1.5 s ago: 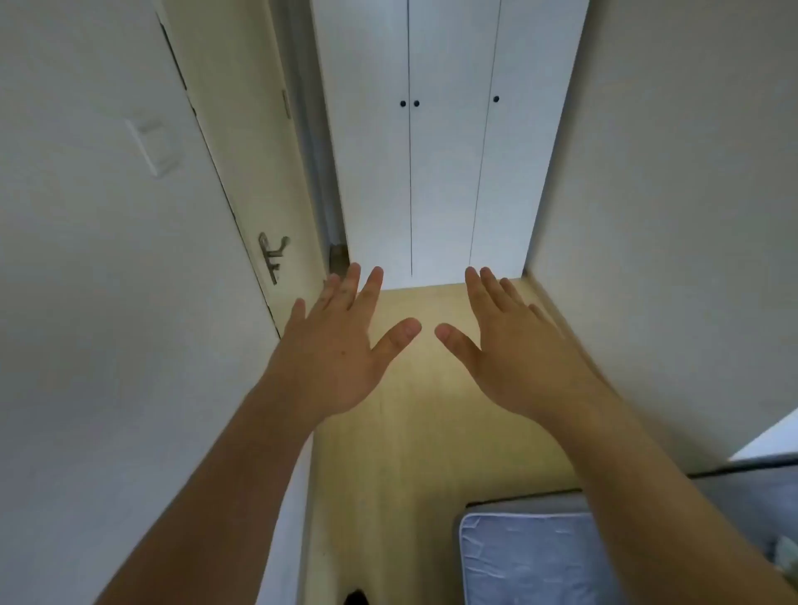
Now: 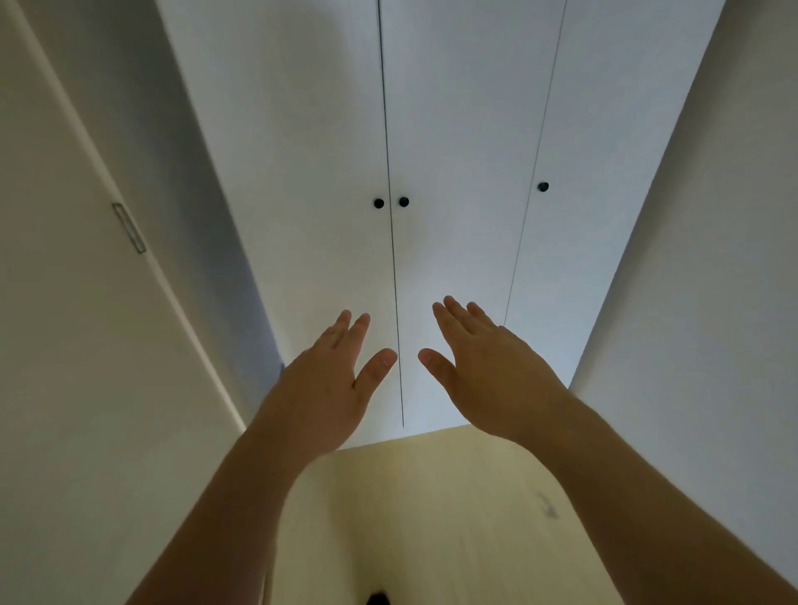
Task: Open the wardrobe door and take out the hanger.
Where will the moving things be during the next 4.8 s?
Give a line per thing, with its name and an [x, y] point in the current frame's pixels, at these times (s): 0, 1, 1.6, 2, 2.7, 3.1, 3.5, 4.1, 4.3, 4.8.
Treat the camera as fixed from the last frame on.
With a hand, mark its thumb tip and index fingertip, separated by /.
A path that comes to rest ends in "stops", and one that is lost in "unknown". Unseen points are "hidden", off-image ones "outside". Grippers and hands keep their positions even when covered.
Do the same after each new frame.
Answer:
white wardrobe door with black knob: [312, 212] [312, 212] [297, 220] [299, 227] [279, 246] [217, 265] [181, 259] [190, 260] stops
left hand: [391, 354]/[370, 306] [396, 206]/[387, 195] [388, 214]/[382, 196] [377, 221]/[379, 210] [329, 246]/[337, 244] [267, 274]/[271, 265] [199, 289]/[208, 270] [180, 276]/[191, 270] [240, 254]/[252, 249] [351, 204]/[358, 204]
right hand: [423, 347]/[437, 296] [401, 211]/[412, 192] [406, 213]/[414, 196] [390, 219]/[392, 205] [353, 241]/[352, 250] [291, 268]/[289, 275] [232, 293]/[206, 291] [214, 295]/[189, 290] [268, 254]/[255, 251] [399, 200]/[409, 185]

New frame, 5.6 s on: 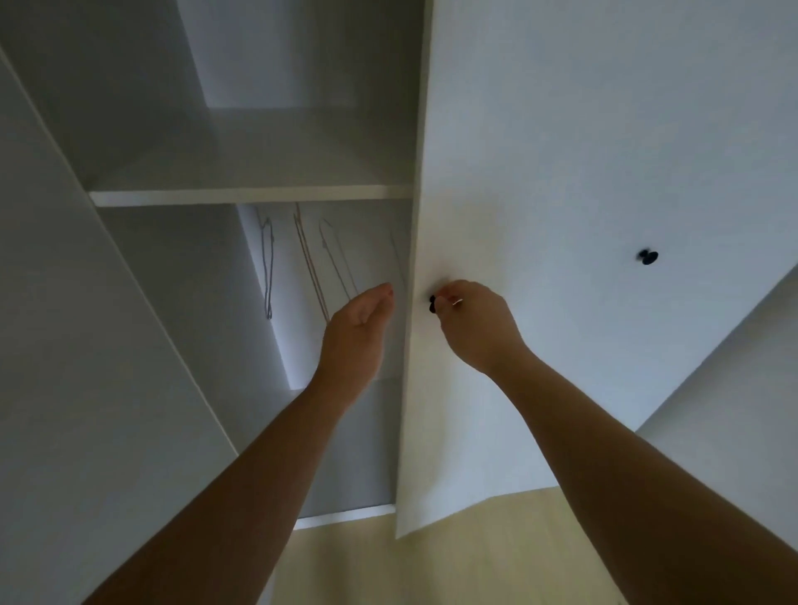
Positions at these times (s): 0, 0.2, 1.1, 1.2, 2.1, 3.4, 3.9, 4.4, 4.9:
white wardrobe door with black knob: [499, 256] [513, 273] [683, 318] [694, 318] [554, 424] stops
white wire hanger: [267, 266] [267, 266] [267, 266] [267, 266] [267, 266] [267, 266] [254, 276] [262, 362] [368, 432]
left hand: [390, 296]/[390, 283] [438, 303]/[458, 310] [731, 417]/[747, 424] [757, 419]/[774, 428] [584, 367]/[604, 393] [281, 274]/[281, 288] [271, 289]/[267, 295] [261, 401]/[251, 416] [341, 453]/[323, 449]
right hand: [444, 296]/[432, 300] [475, 329]/[467, 336] outside/[792, 446] outside [659, 392]/[647, 382] [315, 286]/[311, 296] [309, 295]/[309, 310] [301, 361]/[302, 379] [370, 442]/[369, 468]

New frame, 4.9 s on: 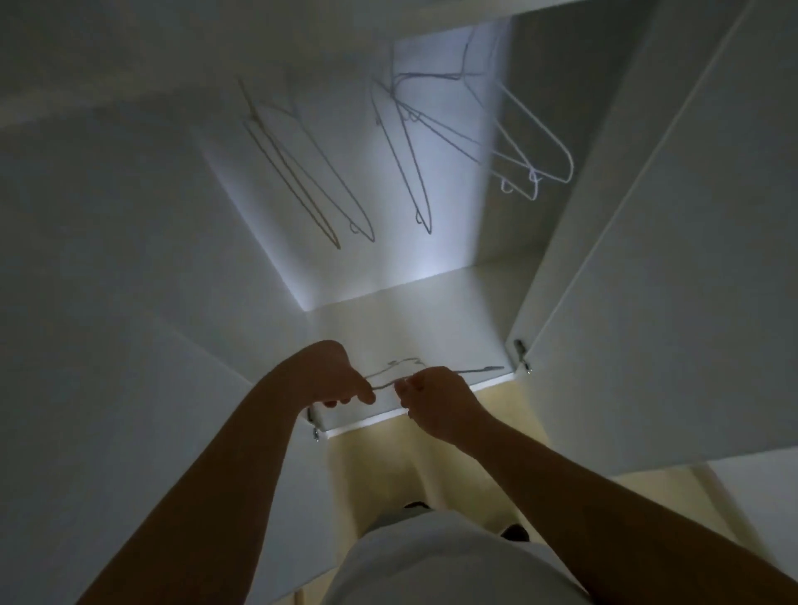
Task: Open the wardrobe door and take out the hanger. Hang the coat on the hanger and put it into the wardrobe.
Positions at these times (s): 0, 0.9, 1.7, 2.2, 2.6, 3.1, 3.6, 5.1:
white wire hanger: [397, 372] outside hidden hidden hidden hidden hidden hidden
left hand: [371, 400]/[350, 399] outside unknown
right hand: [401, 382]/[405, 407] outside unknown

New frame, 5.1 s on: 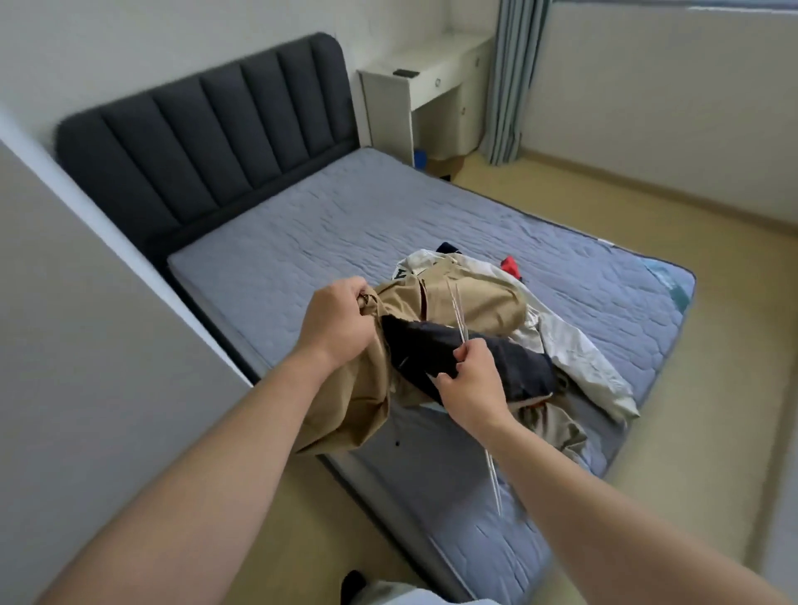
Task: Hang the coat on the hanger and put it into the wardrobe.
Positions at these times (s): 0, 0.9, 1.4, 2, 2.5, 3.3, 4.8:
white wire hanger: [471, 368] [412, 352] [407, 388] [374, 401] [384, 396] [429, 371] [334, 413]
tan and black coat: [405, 349] [355, 417] [349, 418] [342, 421] [364, 463] [368, 445] [290, 453]
left hand: [360, 318]/[358, 316] [249, 303]/[271, 278] [240, 272]/[262, 287] [227, 269]/[261, 269] [290, 405]/[282, 360] [353, 352]/[339, 333] [122, 328]/[133, 350]
right hand: [443, 377]/[455, 362] [360, 363]/[387, 336] [349, 355]/[382, 342] [318, 367]/[349, 344] [331, 330]/[368, 318] [380, 322]/[412, 328] [309, 408]/[345, 439]

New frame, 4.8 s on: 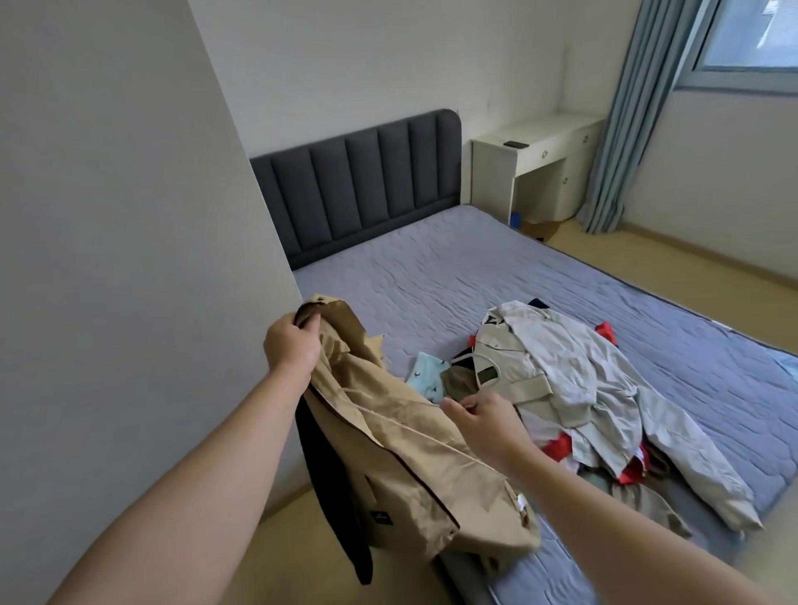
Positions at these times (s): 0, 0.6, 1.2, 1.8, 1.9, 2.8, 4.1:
white wire hanger: [468, 409] [443, 444] [454, 389] [444, 298] [451, 298] [429, 318] [356, 291]
tan and black coat: [399, 449] [405, 432] [426, 407] [418, 404] [417, 410] [401, 436] [390, 418]
left hand: [313, 309]/[314, 327] [398, 311]/[399, 320] [408, 373]/[411, 353] [390, 320]/[396, 300] [397, 320]/[394, 311] [419, 347]/[373, 344] [356, 306]/[332, 315]
right hand: [444, 401]/[476, 433] [429, 365]/[430, 390] [439, 329]/[443, 314] [420, 306]/[426, 322] [431, 310]/[437, 327] [446, 406]/[434, 388] [450, 324]/[473, 345]

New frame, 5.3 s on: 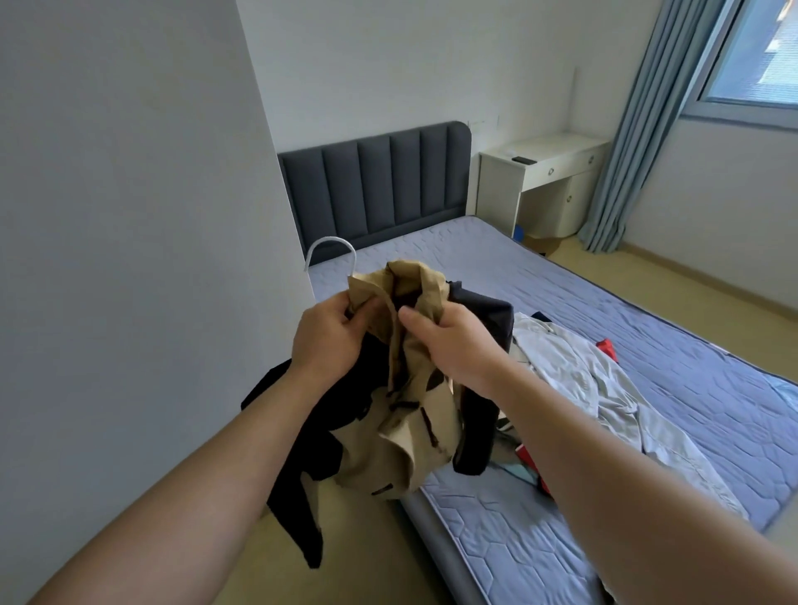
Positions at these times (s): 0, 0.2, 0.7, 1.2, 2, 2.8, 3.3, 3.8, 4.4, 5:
white wire hanger: [352, 274] [338, 278] [225, 318] outside hidden hidden hidden hidden hidden hidden
tan and black coat: [387, 393] [374, 397] [292, 440] [85, 536] hidden hidden hidden hidden hidden hidden
left hand: [376, 297]/[376, 309] [354, 300]/[353, 324] [239, 339]/[243, 364] outside unknown
right hand: [401, 308]/[402, 336] [370, 372]/[397, 386] [307, 335]/[285, 345] [111, 418]/[157, 425] unknown

